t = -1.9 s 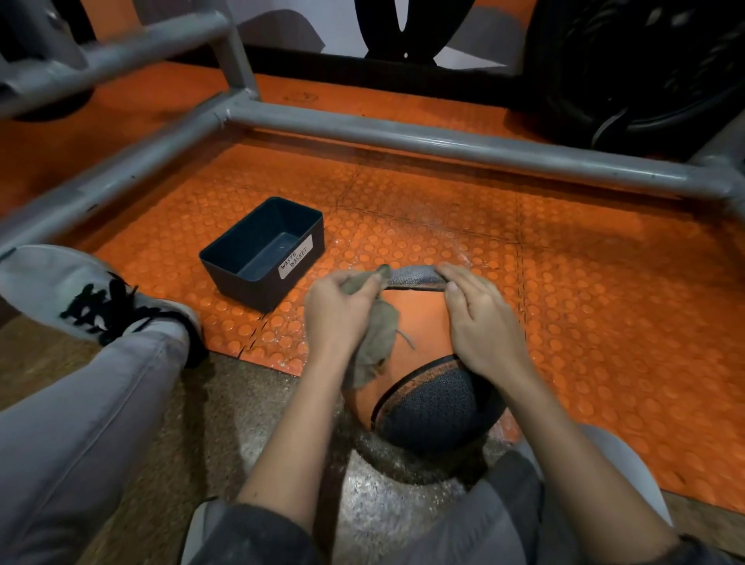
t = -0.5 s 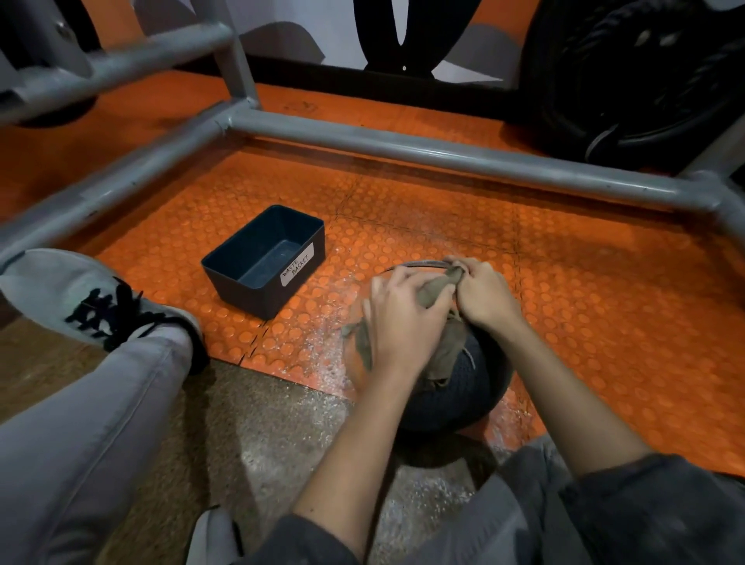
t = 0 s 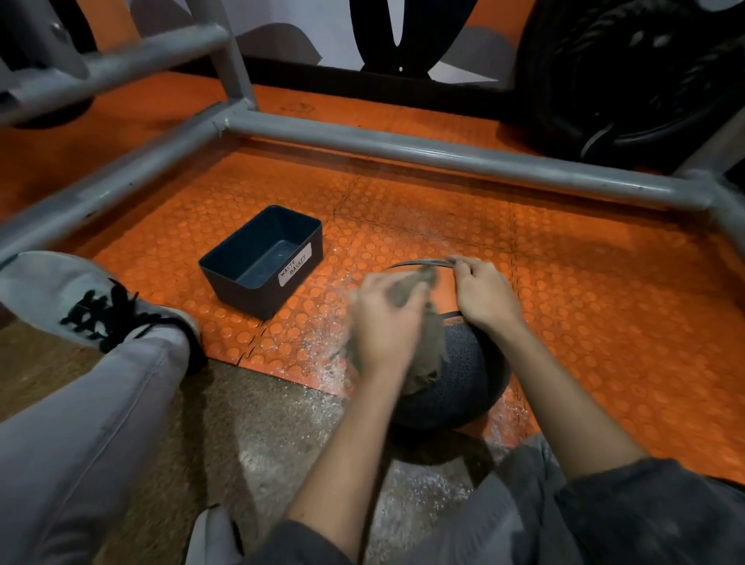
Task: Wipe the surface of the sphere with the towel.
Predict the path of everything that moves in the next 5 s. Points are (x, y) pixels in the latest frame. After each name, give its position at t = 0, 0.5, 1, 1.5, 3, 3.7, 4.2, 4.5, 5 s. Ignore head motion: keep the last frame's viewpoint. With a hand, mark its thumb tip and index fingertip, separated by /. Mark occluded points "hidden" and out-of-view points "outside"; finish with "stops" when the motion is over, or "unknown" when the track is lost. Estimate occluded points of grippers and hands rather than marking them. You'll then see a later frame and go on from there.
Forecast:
orange and gray medicine ball: (430, 345) (430, 342) (431, 343) (423, 342) (429, 324) (424, 341) (425, 348) (433, 331) (425, 351)
olive green towel: (421, 332) (374, 343) (364, 347) (428, 316) (391, 342) (397, 331) (391, 318) (382, 352) (389, 317)
left hand: (419, 280)/(418, 272) (364, 293)/(363, 287) (349, 300)/(354, 300) (432, 271)/(426, 267) (397, 306)/(392, 292) (417, 290)/(418, 280) (414, 273)/(414, 265) (403, 322)/(402, 306) (415, 275)/(414, 267)
right hand: (461, 260)/(446, 255) (459, 254)/(445, 252) (459, 256)/(445, 254) (444, 276)/(441, 253) (451, 243)/(441, 236) (445, 271)/(433, 254) (438, 291)/(421, 273) (447, 254)/(428, 246) (432, 298)/(416, 278)

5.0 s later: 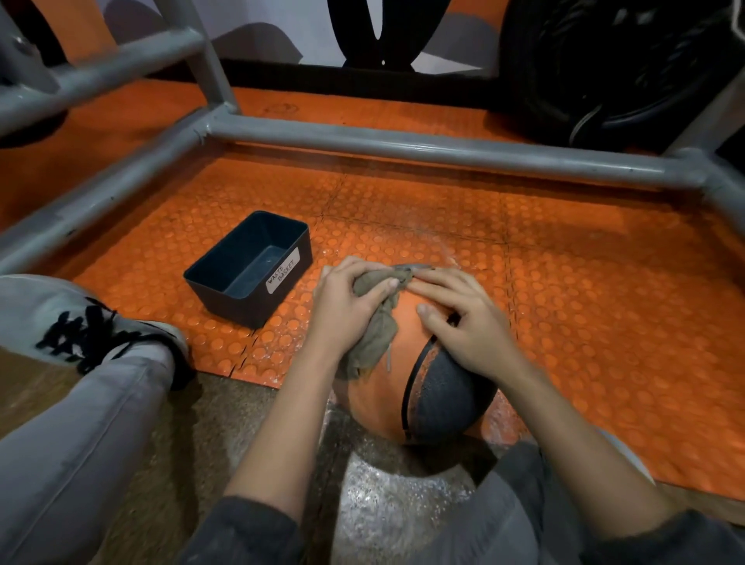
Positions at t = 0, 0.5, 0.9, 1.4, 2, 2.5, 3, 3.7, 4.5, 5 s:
orange and gray medicine ball: (414, 354) (421, 332) (420, 345) (409, 349) (412, 349) (408, 350) (423, 326) (415, 333) (412, 332) (404, 330)
olive green towel: (376, 322) (403, 350) (389, 325) (372, 325) (355, 337) (347, 342) (403, 335) (396, 308) (433, 307) (469, 278)
left hand: (400, 277)/(398, 269) (426, 322)/(424, 300) (411, 284)/(410, 274) (391, 279)/(390, 268) (357, 284)/(352, 277) (342, 288)/(341, 286) (395, 289)/(391, 277) (401, 253)/(402, 247) (382, 258)/(397, 255) (387, 261)/(393, 246)
right hand: (418, 300)/(402, 280) (428, 257)/(411, 247) (424, 276)/(405, 261) (414, 291)/(397, 273) (441, 290)/(428, 273) (437, 287)/(421, 272) (447, 243)/(432, 240) (434, 254)/(419, 244) (408, 301)/(422, 257) (469, 268)/(466, 235)

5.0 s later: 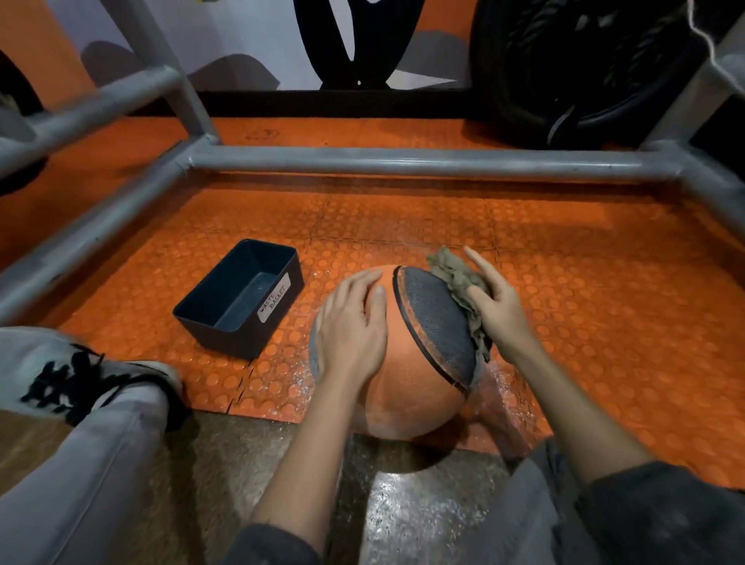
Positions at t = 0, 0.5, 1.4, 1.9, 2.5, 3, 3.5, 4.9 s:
orange and gray medicine ball: (399, 352) (395, 356) (392, 365) (390, 371) (391, 374) (387, 379) (388, 382) (393, 387)
olive green towel: (461, 291) (453, 307) (431, 293) (440, 301) (454, 309) (454, 315) (452, 324) (412, 323)
left hand: (376, 284)/(381, 267) (380, 304)/(378, 282) (374, 329)/(352, 292) (383, 298)/(358, 294) (432, 385)/(378, 276) (436, 393)/(371, 283) (438, 392)/(369, 284) (452, 407)/(372, 291)
right hand: (460, 282)/(453, 249) (455, 274)/(446, 263) (412, 263)/(407, 264) (425, 272)/(420, 272) (430, 281)/(421, 275) (436, 282)/(424, 277) (433, 295)/(420, 288) (394, 293)/(378, 295)

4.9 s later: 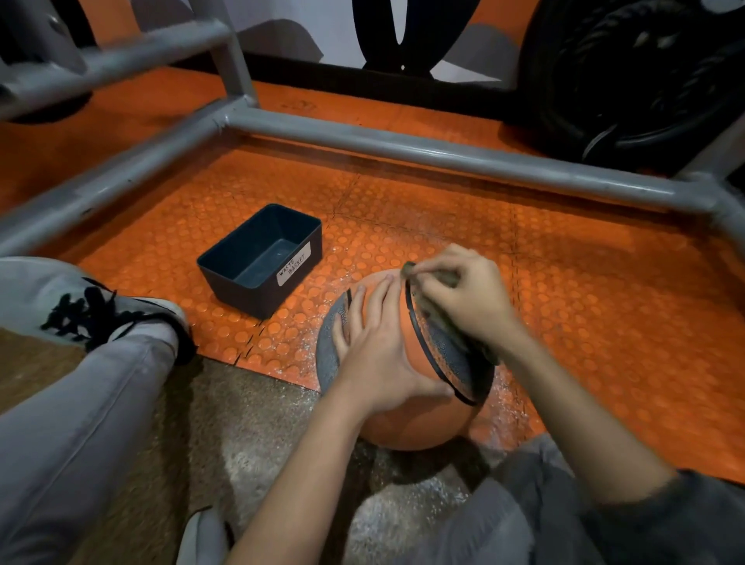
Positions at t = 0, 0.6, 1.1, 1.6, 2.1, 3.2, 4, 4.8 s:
orange and gray medicine ball: (405, 359) (395, 344) (405, 333) (405, 330) (406, 331) (407, 329) (408, 331) (420, 338)
olive green towel: (432, 303) (439, 329) (450, 329) (446, 333) (446, 335) (473, 348) (462, 339) (446, 325)
left hand: (458, 386)/(398, 267) (438, 349)/(372, 256) (431, 320)/(418, 261) (424, 318)/(405, 258) (428, 317)/(409, 258) (432, 314)/(410, 255) (427, 320)/(400, 259) (449, 351)/(434, 274)
right hand: (418, 272)/(403, 272) (435, 289)/(422, 280) (460, 293)/(452, 280) (449, 300)/(443, 287) (455, 297)/(449, 283) (481, 307)/(481, 294) (463, 305)/(463, 293) (443, 286)/(434, 278)

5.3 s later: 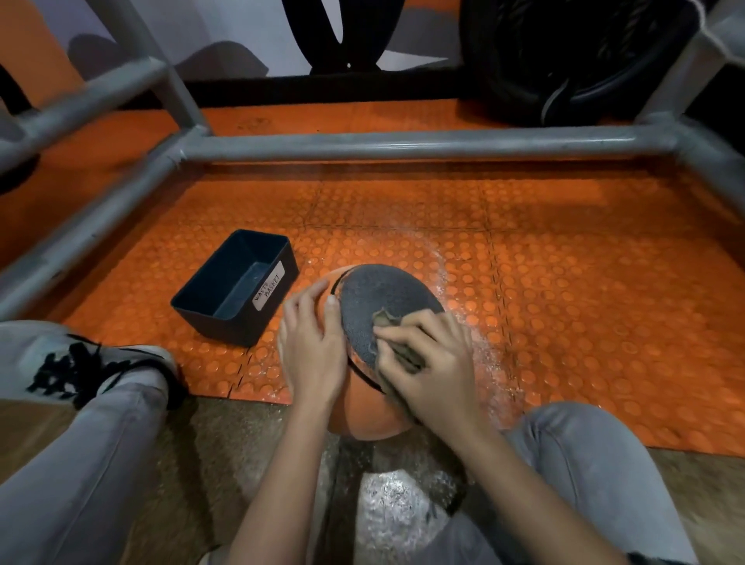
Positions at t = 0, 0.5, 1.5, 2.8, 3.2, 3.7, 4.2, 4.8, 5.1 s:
orange and gray medicine ball: (371, 351) (388, 358) (376, 385) (373, 389) (374, 386) (374, 382) (373, 383) (371, 371) (371, 372)
olive green towel: (396, 350) (414, 333) (410, 340) (436, 329) (429, 332) (445, 337) (448, 346) (445, 369) (415, 386)
left hand: (330, 292)/(329, 278) (385, 299)/(383, 276) (351, 301)/(366, 287) (349, 306)/(363, 289) (348, 306)/(360, 289) (344, 302)/(355, 285) (339, 302)/(354, 287) (294, 292)/(310, 269) (324, 312)/(323, 292)
right hand: (382, 336)/(376, 331) (399, 307)/(389, 305) (396, 312)/(389, 313) (413, 291)/(408, 293) (406, 294)/(402, 297) (425, 294)/(418, 295) (431, 304)/(424, 302) (442, 335)/(436, 324) (403, 369)/(401, 355)

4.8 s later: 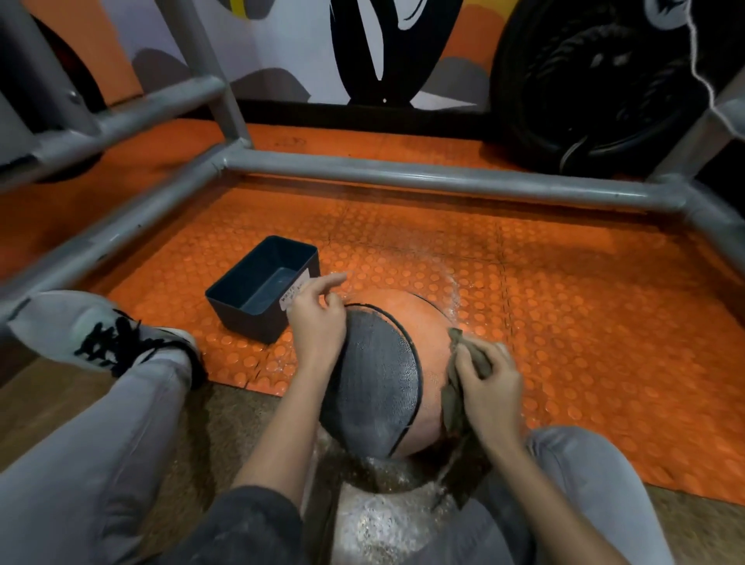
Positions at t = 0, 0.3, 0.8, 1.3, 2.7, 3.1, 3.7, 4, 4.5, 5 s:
orange and gray medicine ball: (390, 373) (390, 373) (391, 367) (388, 365) (384, 355) (397, 361) (392, 370) (391, 368) (389, 364) (395, 361)
olive green towel: (458, 379) (431, 388) (394, 385) (401, 337) (354, 311) (361, 341) (356, 338) (371, 352) (377, 368) (357, 314)
left hand: (330, 293)/(346, 275) (355, 314)/(354, 297) (357, 298)/(358, 288) (405, 340)/(383, 301) (354, 284)/(357, 273) (365, 310)/(373, 298) (364, 307)/(373, 294) (376, 319)/(381, 309) (393, 338)/(405, 327) (372, 287)/(380, 281)
right hand: (458, 348)/(453, 338) (423, 371)/(420, 360) (376, 352)/(371, 348) (444, 284)/(412, 273) (373, 269)/(363, 275) (383, 271)/(374, 277) (380, 286)/(367, 288) (373, 282)/(361, 286) (375, 279)/(366, 283) (383, 276)/(374, 281)

